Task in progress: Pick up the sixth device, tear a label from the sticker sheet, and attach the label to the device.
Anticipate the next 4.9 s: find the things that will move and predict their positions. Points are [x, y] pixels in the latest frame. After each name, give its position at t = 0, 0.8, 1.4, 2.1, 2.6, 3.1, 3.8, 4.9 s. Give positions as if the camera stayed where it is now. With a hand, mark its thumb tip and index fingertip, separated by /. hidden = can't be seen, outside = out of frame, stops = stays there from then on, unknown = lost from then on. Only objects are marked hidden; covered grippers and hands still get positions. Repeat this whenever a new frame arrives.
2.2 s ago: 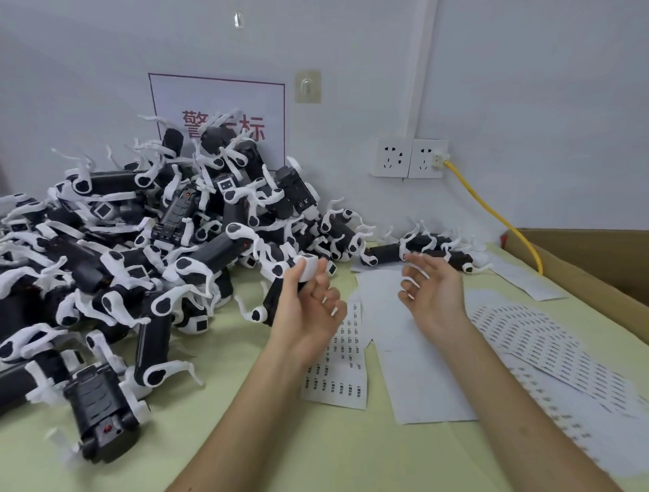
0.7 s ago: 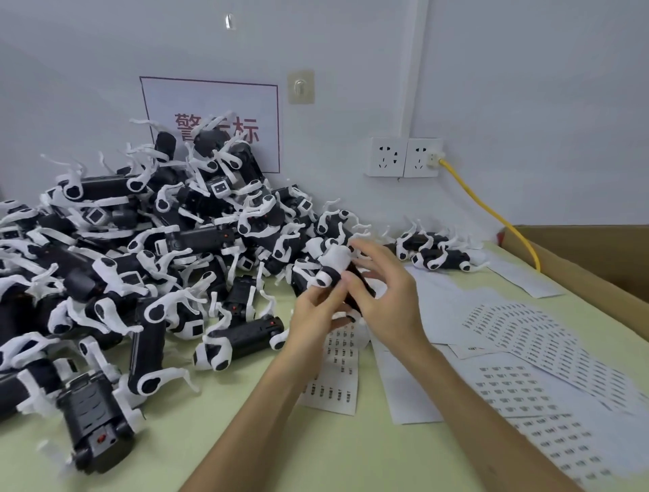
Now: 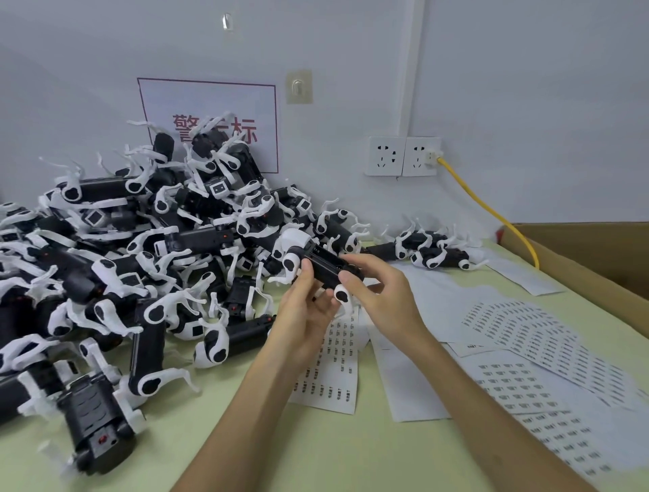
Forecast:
black and white robot dog toy: [321, 264] [295, 266] [286, 263] [289, 261] [305, 268] [321, 275] [319, 273] [303, 270]
narrow white sticker sheet: [330, 360] [326, 360] [349, 323] [346, 315] [343, 316] [343, 326] [346, 326] [339, 323]
left hand: [312, 260]/[333, 264] [274, 252]/[307, 255] [266, 249]/[304, 257] [271, 248]/[311, 249] [289, 250]/[327, 261] [303, 253]/[338, 268] [301, 251]/[339, 262] [288, 250]/[320, 260]
right hand: [342, 271]/[340, 256] [315, 346]/[320, 320] [341, 292]/[343, 286] [336, 286]/[337, 273] [335, 294]/[339, 288] [335, 298]/[339, 303] [333, 288]/[335, 291] [334, 286]/[332, 290]

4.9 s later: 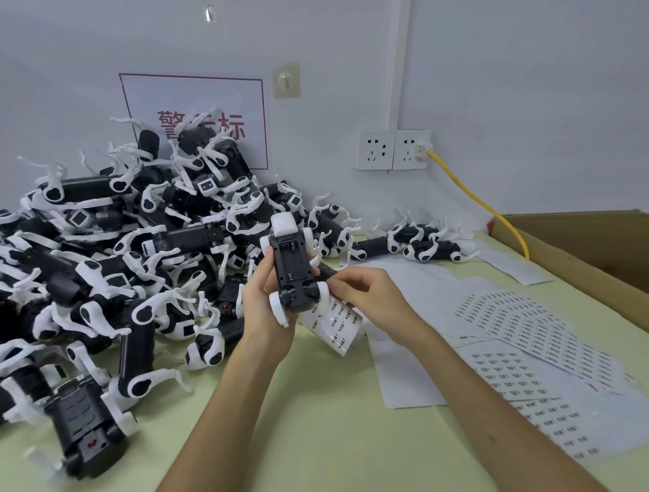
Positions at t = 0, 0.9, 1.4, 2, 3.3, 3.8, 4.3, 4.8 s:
black and white robot dog toy: [293, 266] [254, 251] [265, 251] [311, 263] [315, 265] [316, 265] [324, 270] [298, 258]
narrow white sticker sheet: [331, 319] [327, 360] stops
left hand: [277, 247]/[311, 255] [244, 234]/[284, 240] [251, 234]/[293, 240] [288, 241]/[325, 255] [294, 242]/[326, 249] [294, 243]/[327, 248] [303, 247]/[332, 263] [276, 236]/[312, 241]
right hand: [325, 282]/[324, 286] [342, 264]/[341, 271] [331, 275]/[323, 264] [327, 274]/[330, 278] [334, 273]/[334, 277] [331, 269]/[335, 276] [332, 275]/[333, 277] [360, 260]/[358, 261]

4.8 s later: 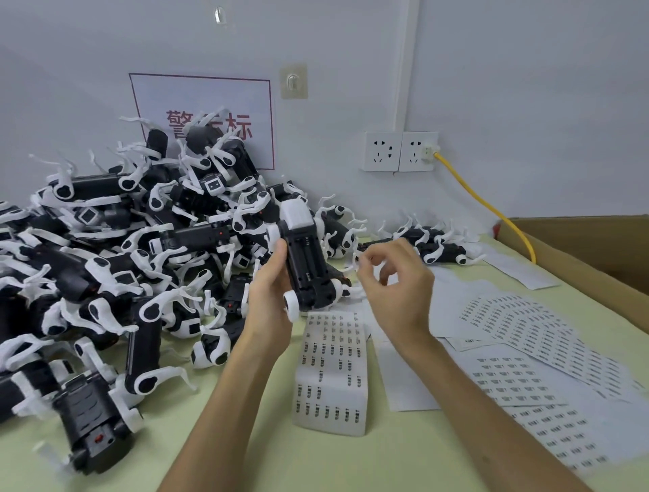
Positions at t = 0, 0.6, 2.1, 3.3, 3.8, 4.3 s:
black and white robot dog toy: [305, 259] [289, 241] [291, 245] [289, 245] [287, 248] [280, 251]
left hand: [284, 236]/[320, 242] [288, 247]/[289, 259] [308, 253]/[319, 255] [309, 253]/[317, 262] [309, 256]/[310, 264] [299, 256]/[298, 271]
right hand: [366, 261]/[364, 263] [375, 249]/[356, 231] [323, 288]/[302, 255] [322, 288]/[300, 256] [319, 291]/[296, 260] [318, 290]/[291, 262]

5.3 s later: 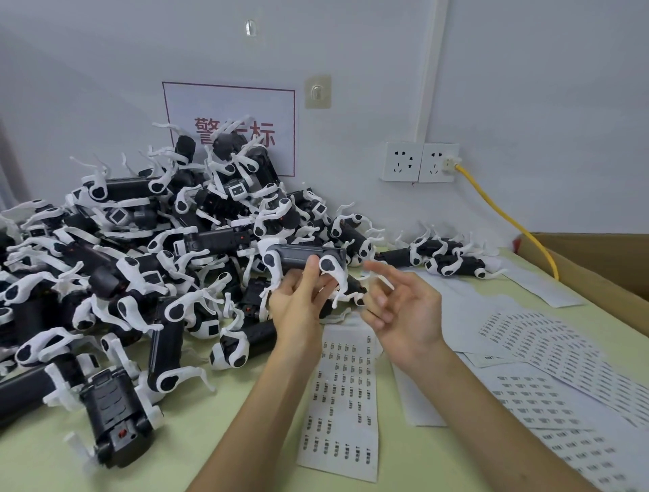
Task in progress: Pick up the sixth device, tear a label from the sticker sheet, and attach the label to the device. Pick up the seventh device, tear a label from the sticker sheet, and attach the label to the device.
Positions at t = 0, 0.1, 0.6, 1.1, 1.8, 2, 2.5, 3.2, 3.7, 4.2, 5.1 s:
black and white robot dog toy: [301, 257] [305, 257] [328, 254] [557, 197] hidden hidden hidden hidden hidden hidden hidden
black and white robot dog toy: [348, 289] [348, 289] [348, 289] [348, 289] [397, 317] [402, 301] [359, 253] [369, 278] [374, 274] [401, 286] [402, 291]
narrow white sticker sheet: [342, 400] [342, 400] [342, 400] [342, 400] [342, 400] [342, 400] [342, 400] [342, 400] [342, 400] [343, 395] [342, 438]
left hand: [314, 258]/[320, 273] [316, 259]/[322, 274] [322, 263]/[338, 273] [330, 287]/[340, 273] [329, 290]/[341, 276] [332, 293]/[349, 287] [355, 266]/[363, 263] [350, 262]/[355, 273] [329, 263]/[325, 256] [345, 325]/[363, 324] [326, 328]/[350, 323]
right hand: [383, 271]/[359, 267] [382, 272]/[360, 265] [344, 278]/[347, 255] [583, 245]/[550, 233] [402, 306]/[400, 299] [417, 290]/[414, 292] [383, 271]/[369, 261] [379, 271]/[379, 244] [377, 273]/[376, 262] [404, 282]/[409, 270] [350, 376]/[357, 337]

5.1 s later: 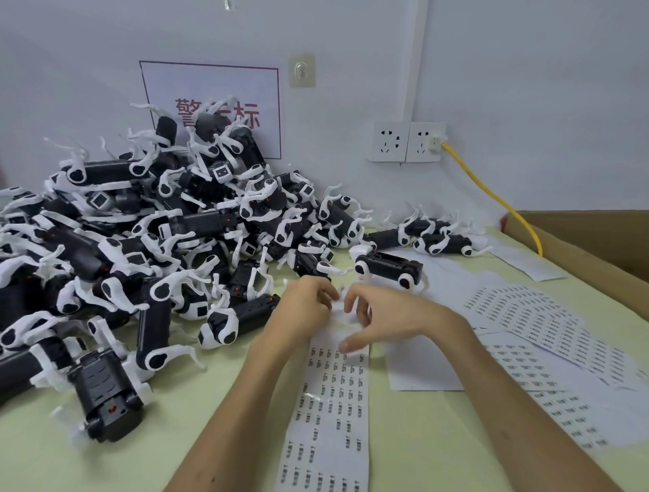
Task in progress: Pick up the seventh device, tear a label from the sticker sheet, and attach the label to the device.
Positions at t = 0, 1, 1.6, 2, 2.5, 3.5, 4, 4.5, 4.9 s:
black and white robot dog toy: [389, 268] [389, 268] [389, 268] [389, 268] [389, 268] [376, 245] [341, 242] [332, 248] [345, 254]
narrow white sticker sheet: [330, 406] [335, 318] [335, 319] [338, 321] [341, 346] [341, 366] stops
left hand: [315, 306]/[338, 301] [340, 280]/[342, 271] [339, 271]/[341, 267] [344, 275]/[347, 274] [362, 301]/[350, 279] [362, 260]/[373, 268] [333, 242]/[345, 261] [325, 242]/[337, 250] [340, 250]/[354, 263]
right hand: [338, 350]/[345, 314] [351, 262]/[350, 247] [351, 262]/[350, 253] [366, 256]/[362, 263] [405, 234]/[406, 231] [416, 232]/[408, 236] [379, 235]/[369, 224] [360, 248]/[342, 221] [363, 242]/[347, 217]

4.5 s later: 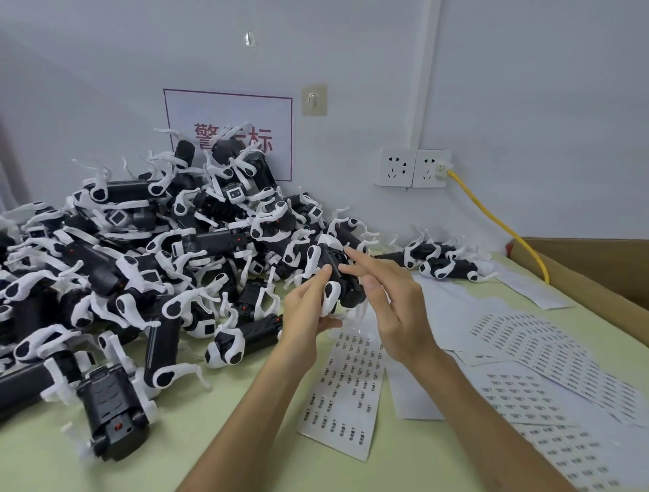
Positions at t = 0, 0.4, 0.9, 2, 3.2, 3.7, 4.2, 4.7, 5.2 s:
black and white robot dog toy: [340, 272] [352, 279] [329, 262] [296, 259] [347, 276] [350, 277] [307, 267] [303, 263] [314, 259]
left hand: [332, 265]/[345, 273] [348, 274]/[360, 287] [321, 256]/[334, 266] [285, 244]/[318, 240] [341, 262]/[357, 270] [345, 267]/[364, 274] [297, 251]/[331, 253] [290, 250]/[321, 256] [312, 257]/[329, 259]
right hand: [367, 273]/[351, 246] [370, 267]/[355, 242] [373, 267]/[354, 250] [363, 271]/[364, 281] [361, 306]/[352, 297] [362, 305]/[359, 301] [356, 292]/[360, 292] [375, 271]/[377, 274] [382, 263]/[361, 253]

